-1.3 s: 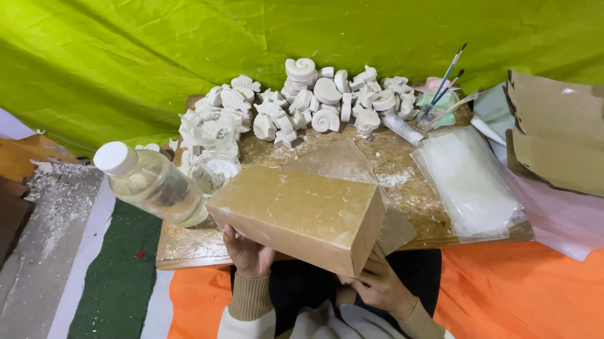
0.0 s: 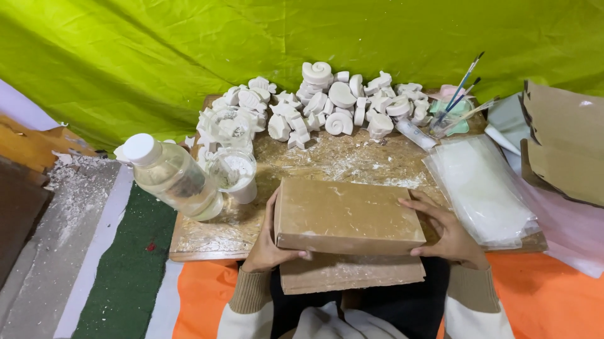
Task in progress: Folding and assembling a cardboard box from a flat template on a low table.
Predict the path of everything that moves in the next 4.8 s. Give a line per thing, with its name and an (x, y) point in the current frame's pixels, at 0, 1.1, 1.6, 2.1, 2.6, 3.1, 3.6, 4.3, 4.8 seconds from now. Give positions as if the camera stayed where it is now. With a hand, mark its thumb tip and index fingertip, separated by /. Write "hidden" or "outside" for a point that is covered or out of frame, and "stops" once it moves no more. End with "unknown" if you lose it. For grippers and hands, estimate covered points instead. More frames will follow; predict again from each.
brown cardboard box with hinged lid: (347, 218) (348, 221) (352, 217) (357, 212) (357, 210) (349, 205) (351, 208) (360, 207) (437, 187)
left hand: (310, 260)/(282, 187) (298, 258)/(282, 192) (300, 262)/(287, 190) (296, 273)/(290, 195) (294, 218)/(306, 196) (296, 194)/(300, 200) (304, 199)/(296, 186) (305, 200)/(295, 184) (378, 185)/(368, 164)
right hand: (408, 257)/(404, 205) (409, 260)/(400, 208) (457, 195)/(431, 187) (457, 166)/(414, 164) (452, 158)/(424, 153) (397, 161)/(407, 155) (362, 207)/(362, 198) (424, 202)/(440, 188) (501, 200)/(502, 164)

